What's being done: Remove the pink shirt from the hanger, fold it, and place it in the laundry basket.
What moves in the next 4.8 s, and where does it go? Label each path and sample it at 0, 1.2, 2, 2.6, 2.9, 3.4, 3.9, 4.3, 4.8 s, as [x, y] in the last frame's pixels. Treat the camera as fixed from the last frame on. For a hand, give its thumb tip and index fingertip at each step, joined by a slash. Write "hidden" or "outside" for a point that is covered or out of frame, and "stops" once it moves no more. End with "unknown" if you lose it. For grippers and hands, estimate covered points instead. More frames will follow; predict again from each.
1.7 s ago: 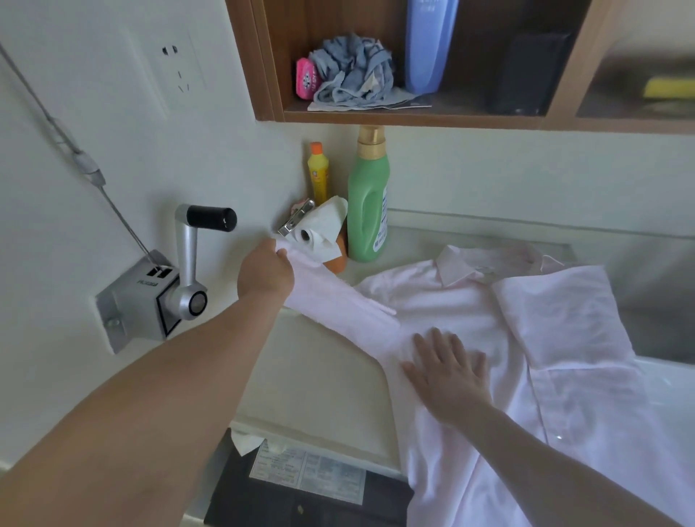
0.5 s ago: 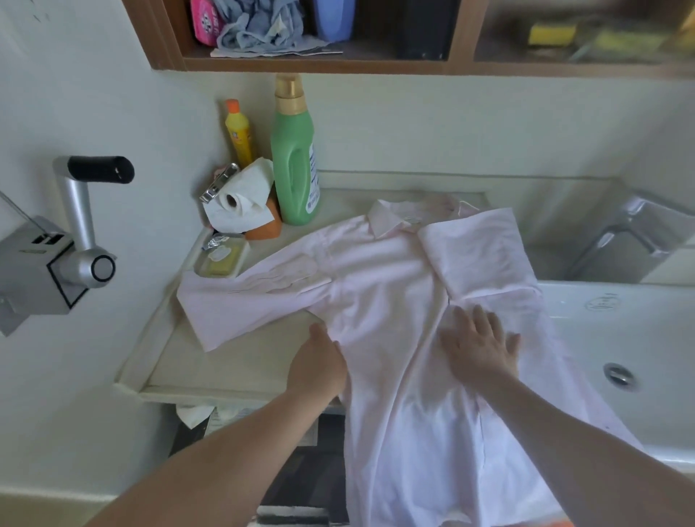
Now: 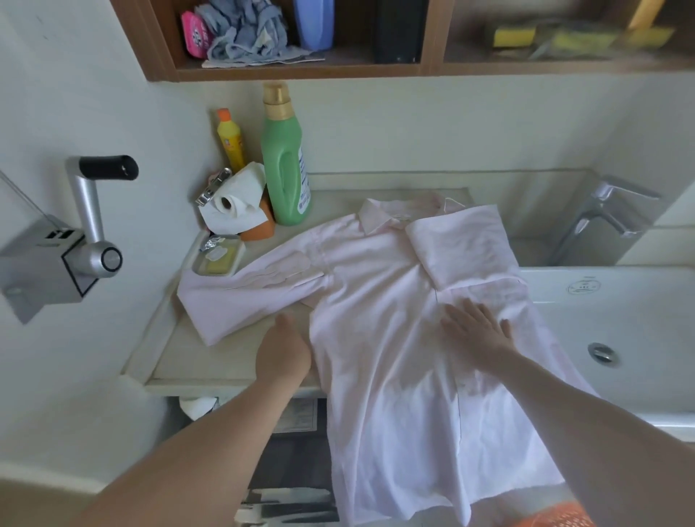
pink shirt: [424, 348] [445, 357] [457, 364] [460, 374] [455, 380] [428, 332] [412, 321] [413, 318] [430, 351]
left hand: [293, 335]/[288, 322] [318, 386]/[307, 405] [289, 415]/[288, 417] [295, 469]/[302, 470] [279, 444]/[283, 453] [185, 337]/[173, 346] [205, 288]/[206, 288] [271, 199]/[273, 215] [429, 279]/[421, 269]
right hand: [445, 320]/[447, 307] [592, 401]/[593, 407] [649, 413]/[639, 398] [652, 436]/[650, 413] [538, 373]/[530, 344] [323, 328]/[321, 304] [296, 318]/[301, 297] [314, 308]/[294, 285] [445, 259]/[434, 268]

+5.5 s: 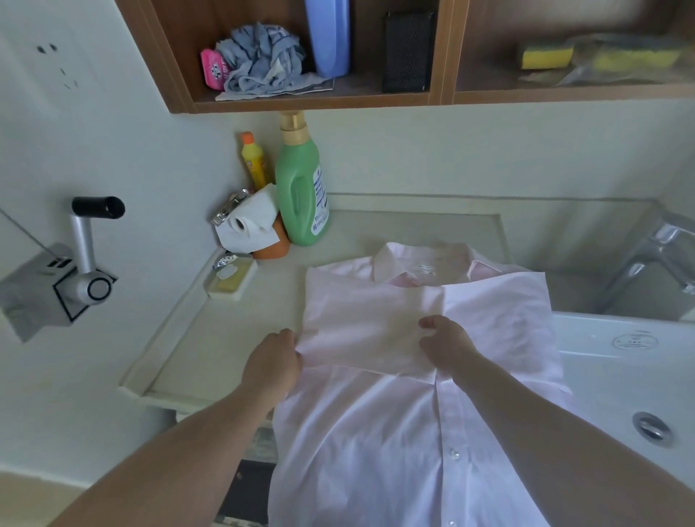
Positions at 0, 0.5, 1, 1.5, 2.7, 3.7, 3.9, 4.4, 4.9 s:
pink shirt: [424, 402] [422, 399] [403, 398] [401, 386] [394, 392] [392, 426] [393, 424] [396, 432] [396, 439]
left hand: [289, 347]/[287, 341] [296, 358]/[282, 365] [296, 334]/[289, 305] [383, 319]/[363, 290] [252, 409]/[235, 411] outside outside/[219, 525] outside outside
right hand: [431, 340]/[421, 322] [427, 338]/[417, 319] [449, 316]/[452, 303] [407, 321]/[428, 292] [468, 375]/[468, 361] outside outside outside outside

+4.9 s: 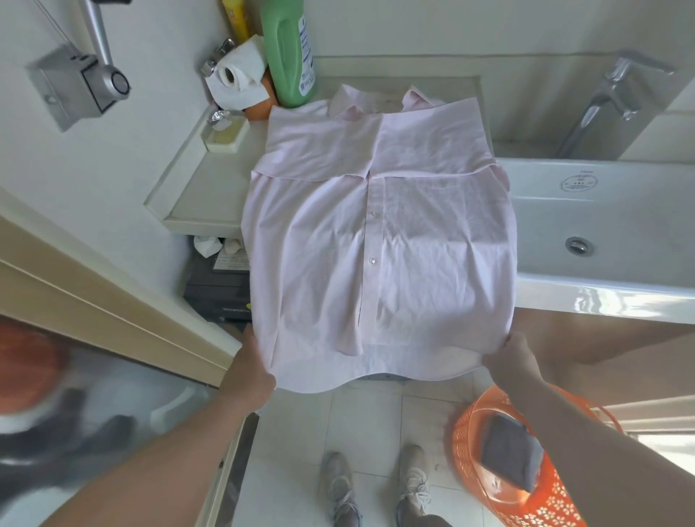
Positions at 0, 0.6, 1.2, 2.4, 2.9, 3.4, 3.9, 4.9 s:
pink shirt: [377, 239] [372, 253] [372, 240] [379, 153] [390, 132] [386, 148] [375, 151] [368, 193]
left hand: [261, 373]/[266, 323] [220, 347]/[232, 338] [202, 329]/[226, 310] [217, 97]/[231, 112] [254, 56]/[265, 62] [282, 77]/[280, 83] [344, 169]/[336, 149] [318, 137]/[320, 141]
right hand: [490, 358]/[499, 348] [532, 362]/[515, 338] [564, 353]/[547, 326] [549, 59]/[534, 82] [507, 62]/[499, 66] [488, 90]/[506, 81] [385, 158]/[400, 143] [425, 132]/[423, 141]

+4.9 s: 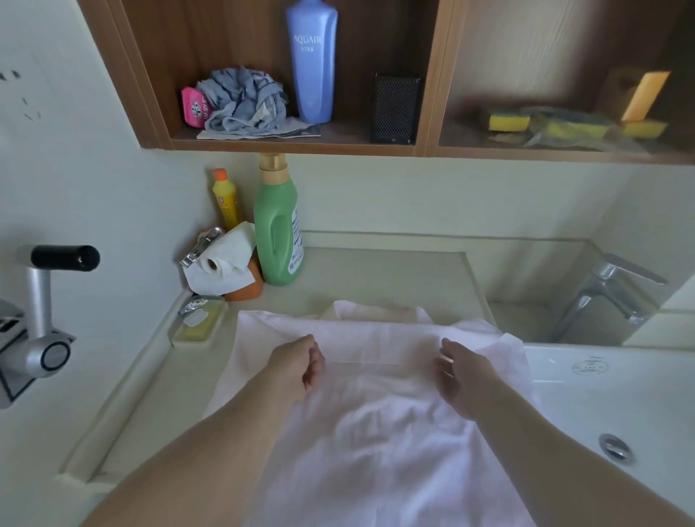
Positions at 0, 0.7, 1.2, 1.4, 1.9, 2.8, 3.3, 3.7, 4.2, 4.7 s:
pink shirt: [380, 418] [387, 397] [377, 411] [370, 411] [377, 392] [383, 385] [364, 394] [368, 396] [372, 411] [385, 445]
left hand: [315, 342]/[319, 348] [322, 290]/[305, 275] [354, 374]/[337, 343] [324, 379]/[305, 350] [345, 350]/[331, 320] [354, 396]/[342, 362] [253, 424]/[242, 382] [311, 499]/[339, 439] [271, 507]/[343, 468] outside/[290, 508]
right hand: [440, 342]/[437, 349] [455, 311]/[460, 302] [387, 370]/[406, 340] [388, 371]/[404, 340] [413, 353]/[413, 336] [375, 390]/[376, 358] [378, 415]/[384, 377] [413, 511]/[394, 432] [484, 507]/[435, 443] outside/[535, 522]

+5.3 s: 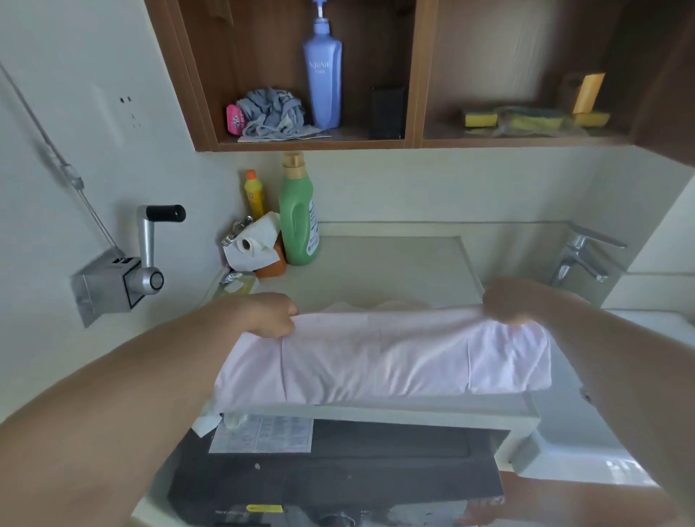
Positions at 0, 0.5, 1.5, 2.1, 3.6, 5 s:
pink shirt: [386, 353] [370, 341] [377, 346] [390, 339] [384, 334] [367, 347]
left hand: [283, 325]/[282, 331] [290, 306]/[290, 307] [357, 334]/[352, 313] [365, 327]/[357, 307] [284, 335]/[283, 308] [309, 414]/[350, 366]
right hand: [491, 305]/[495, 313] [466, 293]/[461, 296] [410, 321]/[422, 306] [442, 331]/[444, 306] [342, 344]/[351, 319] [422, 397]/[394, 366]

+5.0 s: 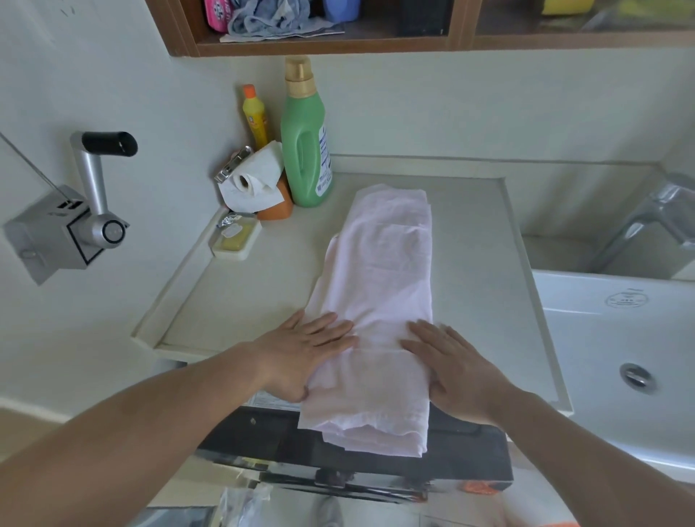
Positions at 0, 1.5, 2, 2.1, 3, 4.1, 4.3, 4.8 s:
pink shirt: [375, 315] [385, 293] [381, 293] [381, 291] [388, 294] [386, 295] [388, 295] [404, 287]
left hand: [305, 382]/[354, 335] [343, 313]/[336, 338] [421, 317]/[425, 282] [422, 304]/[415, 270] [410, 315]/[401, 283] [395, 323]/[403, 298] [407, 326]/[388, 311] [366, 344]/[396, 308]
right hand: [433, 379]/[404, 338] [428, 324]/[443, 350] [407, 351]/[430, 372] [410, 325]/[435, 366] [418, 257]/[411, 253] [429, 270]/[420, 281] [429, 271]/[416, 269] [449, 278]/[438, 269]

